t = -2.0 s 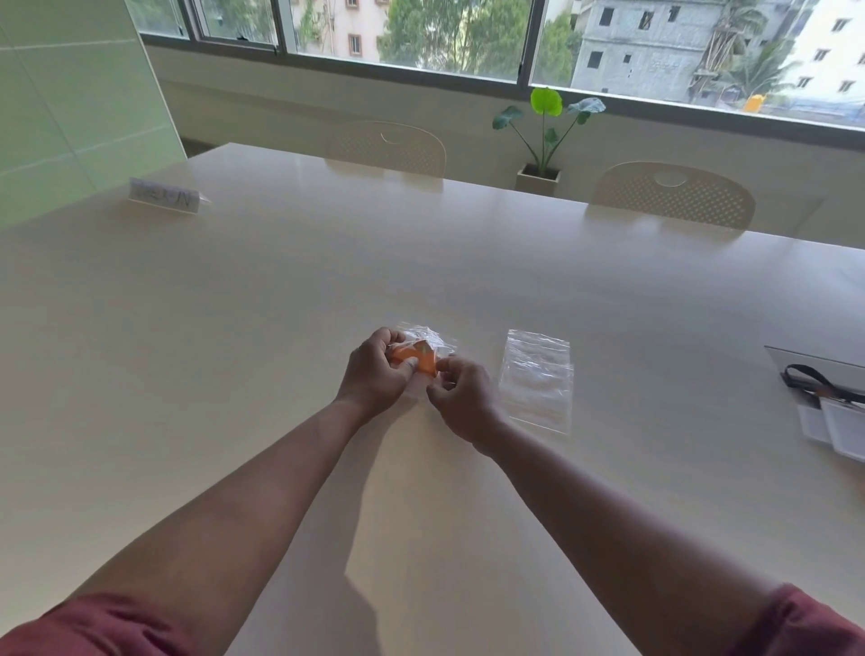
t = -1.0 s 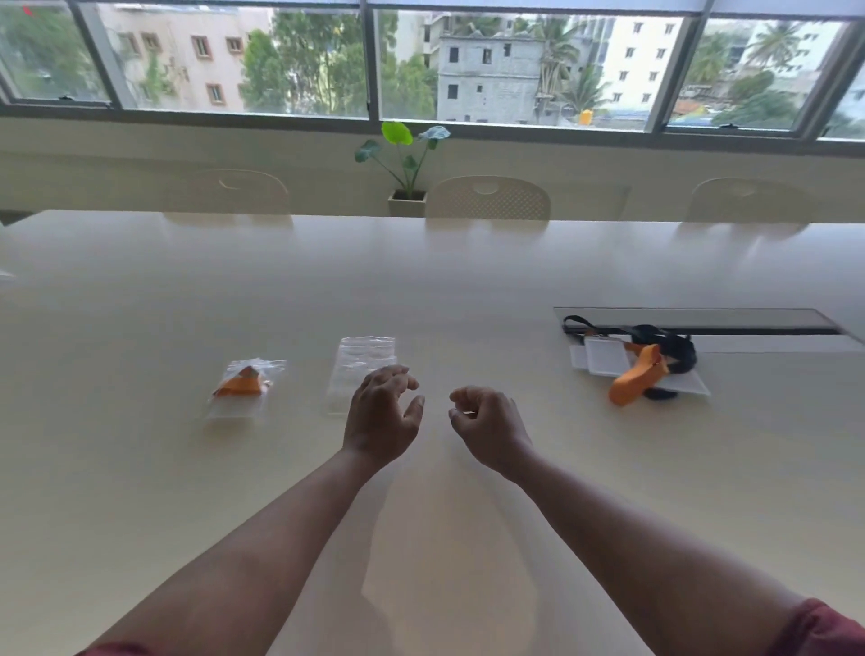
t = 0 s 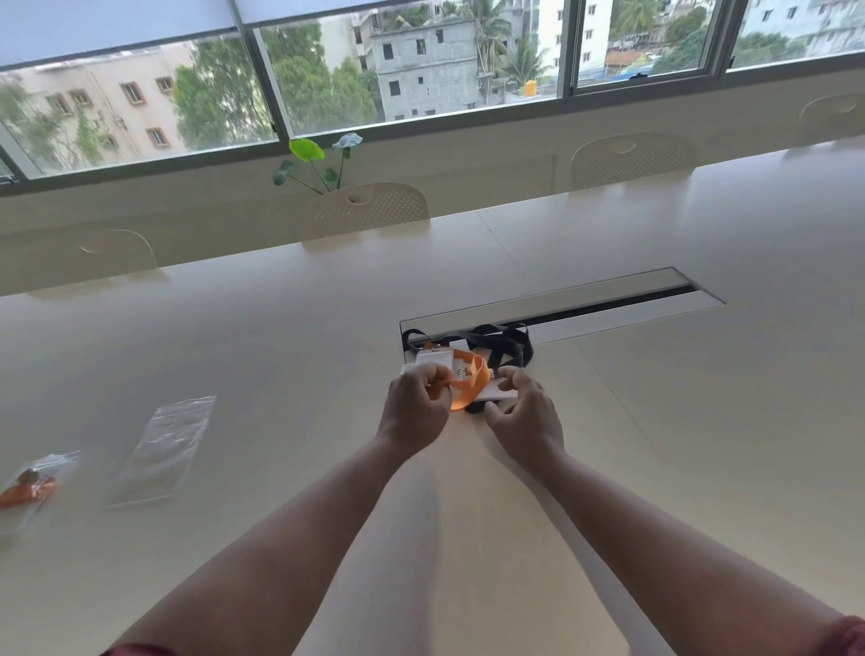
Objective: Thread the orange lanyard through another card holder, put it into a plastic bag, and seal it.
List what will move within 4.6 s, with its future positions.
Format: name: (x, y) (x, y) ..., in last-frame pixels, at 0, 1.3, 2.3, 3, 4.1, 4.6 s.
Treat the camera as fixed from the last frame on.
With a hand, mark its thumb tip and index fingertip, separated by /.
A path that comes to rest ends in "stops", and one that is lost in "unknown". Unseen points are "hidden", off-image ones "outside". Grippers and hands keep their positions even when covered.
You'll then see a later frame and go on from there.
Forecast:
card holder with orange lanyard: (457, 372) (390, 343) (317, 406) (325, 403) (331, 376) (321, 375)
left hand: (443, 384)/(453, 378) (287, 364)/(289, 359) (276, 388)/(268, 386) (266, 373)/(272, 364) (269, 404)/(271, 370) (261, 401)/(253, 381)
right hand: (485, 406)/(498, 372) (361, 294)/(344, 284) (336, 325)/(312, 325) (326, 446)/(323, 393) (298, 431)/(284, 438) (291, 444)/(278, 456)

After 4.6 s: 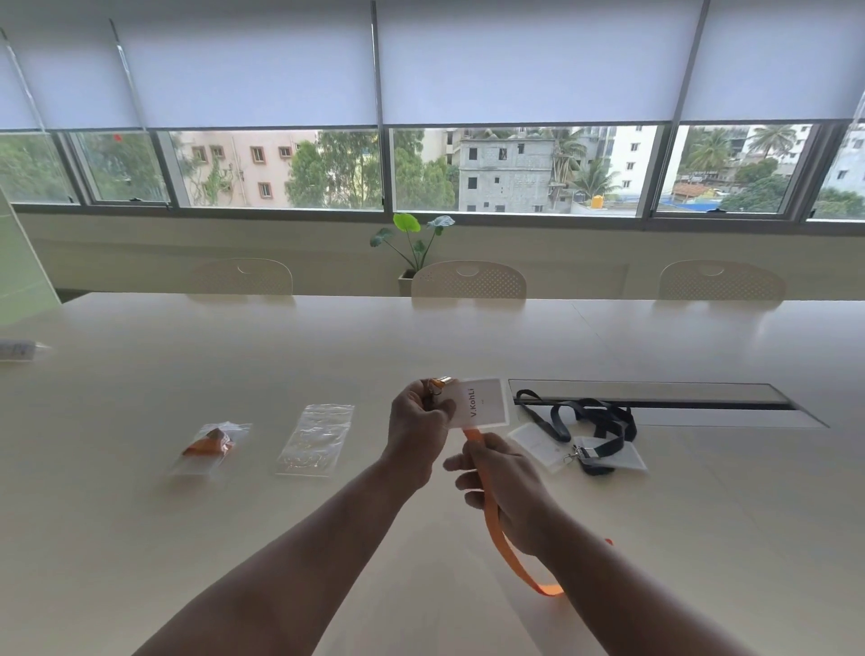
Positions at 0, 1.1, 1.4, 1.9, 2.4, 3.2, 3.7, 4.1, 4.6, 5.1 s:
card holder with orange lanyard: (474, 403) (501, 465) (495, 437) (468, 412) (472, 444) (484, 438) (463, 426) (467, 433) (471, 433) (490, 454)
left hand: (449, 409)/(450, 391) (478, 459)/(487, 440) (468, 432)/(472, 412) (444, 417)/(445, 399) (452, 435)/(462, 425) (461, 440)/(464, 420) (442, 434)/(441, 413) (443, 438)/(445, 420) (450, 437)/(451, 427) (479, 488)/(492, 461)
right hand: (470, 447)/(457, 454) (526, 428)/(503, 406) (490, 466)/(475, 450) (450, 466)/(470, 442) (501, 409)/(489, 390) (502, 431)/(483, 432) (454, 477)/(464, 445) (477, 458)/(487, 429) (468, 466)/(470, 462) (494, 454)/(484, 454)

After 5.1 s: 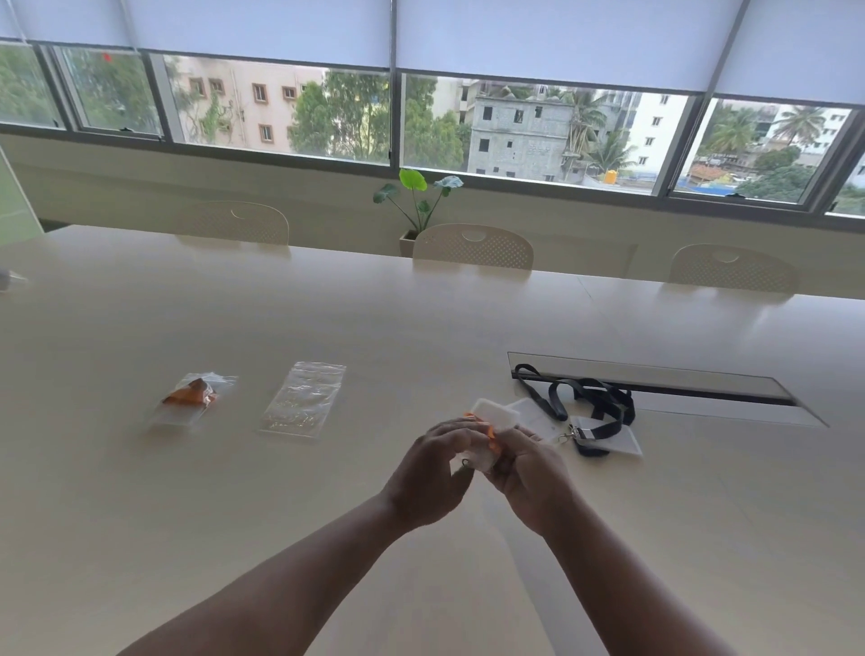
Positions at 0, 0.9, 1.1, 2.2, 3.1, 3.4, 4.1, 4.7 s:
card holder with orange lanyard: (487, 430) (492, 448) (492, 452) (509, 455) (504, 458) (501, 452) (515, 460) (515, 460)
left hand: (473, 464)/(489, 437) (484, 483)/(486, 452) (488, 489)/(487, 456) (503, 476)/(497, 440) (493, 460)/(493, 431) (460, 456)/(465, 432) (292, 429)/(275, 405) (290, 432)/(287, 432)
right hand: (491, 430)/(480, 429) (492, 452)/(489, 446) (494, 457)/(490, 450) (521, 455)/(533, 433) (523, 452)/(527, 443) (502, 450)/(508, 437) (340, 424)/(348, 410) (339, 424)/(346, 416)

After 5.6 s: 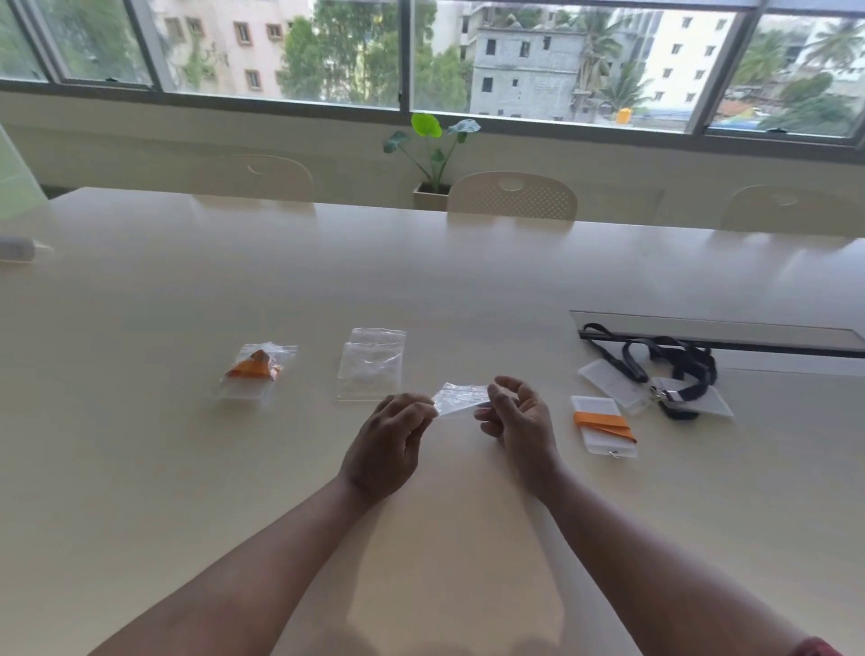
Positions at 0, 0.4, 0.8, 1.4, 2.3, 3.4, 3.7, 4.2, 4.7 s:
empty clear zip bag: (461, 398) (521, 406) (510, 397) (515, 414) (520, 407) (540, 407) (537, 402) (537, 411) (533, 428)
left hand: (423, 417)/(430, 415) (514, 435)/(501, 394) (505, 418)/(454, 387) (488, 450)/(488, 385) (526, 446)/(528, 418) (524, 440)/(524, 454) (521, 439)/(522, 454) (535, 438)/(519, 465) (527, 435)/(535, 459)
right hand: (491, 387)/(492, 383) (548, 423)/(549, 400) (537, 425)/(544, 395) (543, 428)/(543, 419) (547, 429)/(543, 428) (530, 446)/(528, 448) (534, 448)/(535, 454) (535, 438)/(535, 450) (534, 443)/(532, 462)

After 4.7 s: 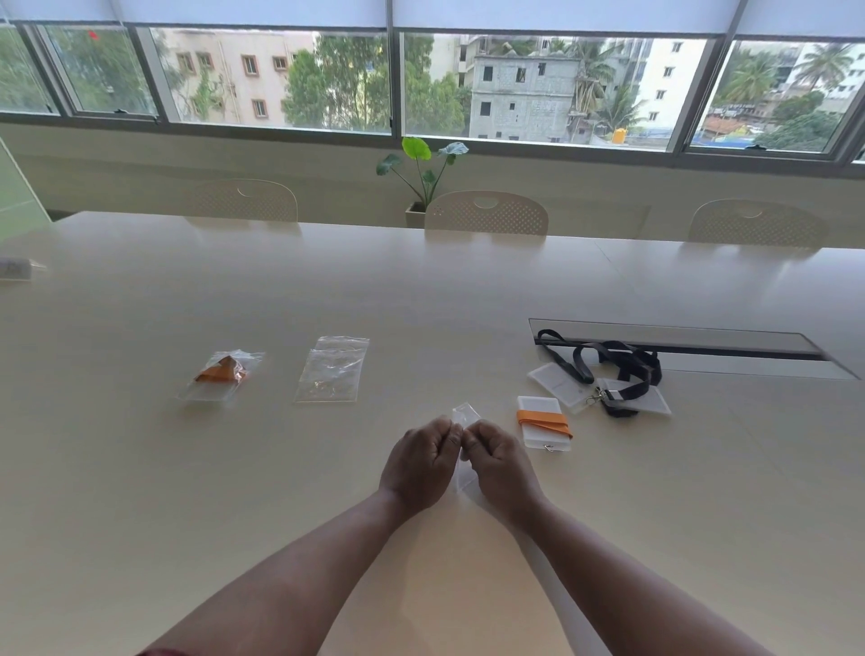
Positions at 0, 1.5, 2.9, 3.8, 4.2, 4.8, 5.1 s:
empty clear zip bag: (465, 422) (465, 450) (473, 402) (462, 397) (454, 398) (459, 411) (462, 414)
left hand: (455, 427)/(461, 449) (455, 437)/(450, 458) (448, 437)/(439, 444) (454, 440)/(439, 425) (449, 440)/(435, 397) (453, 436)/(445, 418) (438, 440)/(441, 420)
right hand: (464, 435)/(462, 453) (464, 441)/(472, 459) (466, 441)/(471, 431) (482, 429)/(480, 431) (474, 444)/(475, 439) (476, 446)/(477, 435) (489, 446)/(491, 424)

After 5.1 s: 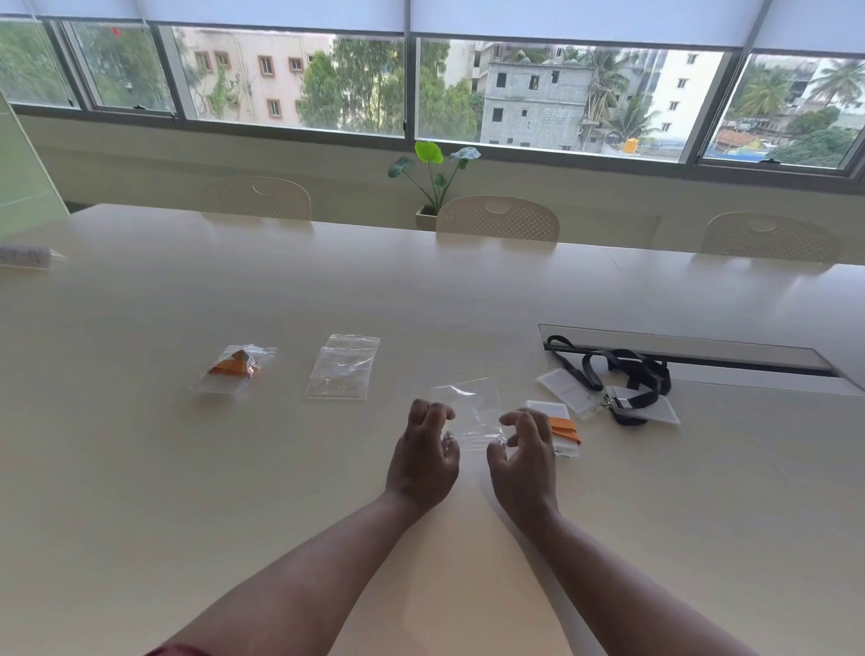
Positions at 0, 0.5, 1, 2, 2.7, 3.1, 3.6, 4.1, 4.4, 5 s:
card holder with orange lanyard: (560, 429) (560, 429) (560, 429) (555, 422) (537, 413) (545, 395) (553, 397) (561, 388) (569, 385) (549, 424)
empty clear zip bag: (472, 415) (479, 422) (493, 457) (511, 441) (507, 430) (514, 420) (518, 420) (504, 395) (488, 410) (493, 432)
left hand: (447, 440)/(451, 421) (478, 459)/(466, 414) (498, 506)/(502, 398) (562, 418)/(560, 423) (537, 403)/(551, 409) (540, 384)/(558, 397) (542, 397)/(552, 398) (534, 406)/(520, 384) (512, 433)/(498, 382) (514, 470)/(512, 400)
right hand: (498, 448)/(500, 427) (513, 432)/(514, 426) (508, 441)/(501, 426) (554, 421)/(565, 426) (532, 412)/(544, 407) (534, 400)/(542, 406) (538, 401)/(544, 399) (556, 391)/(578, 384) (564, 388)/(580, 371) (547, 426)/(545, 396)

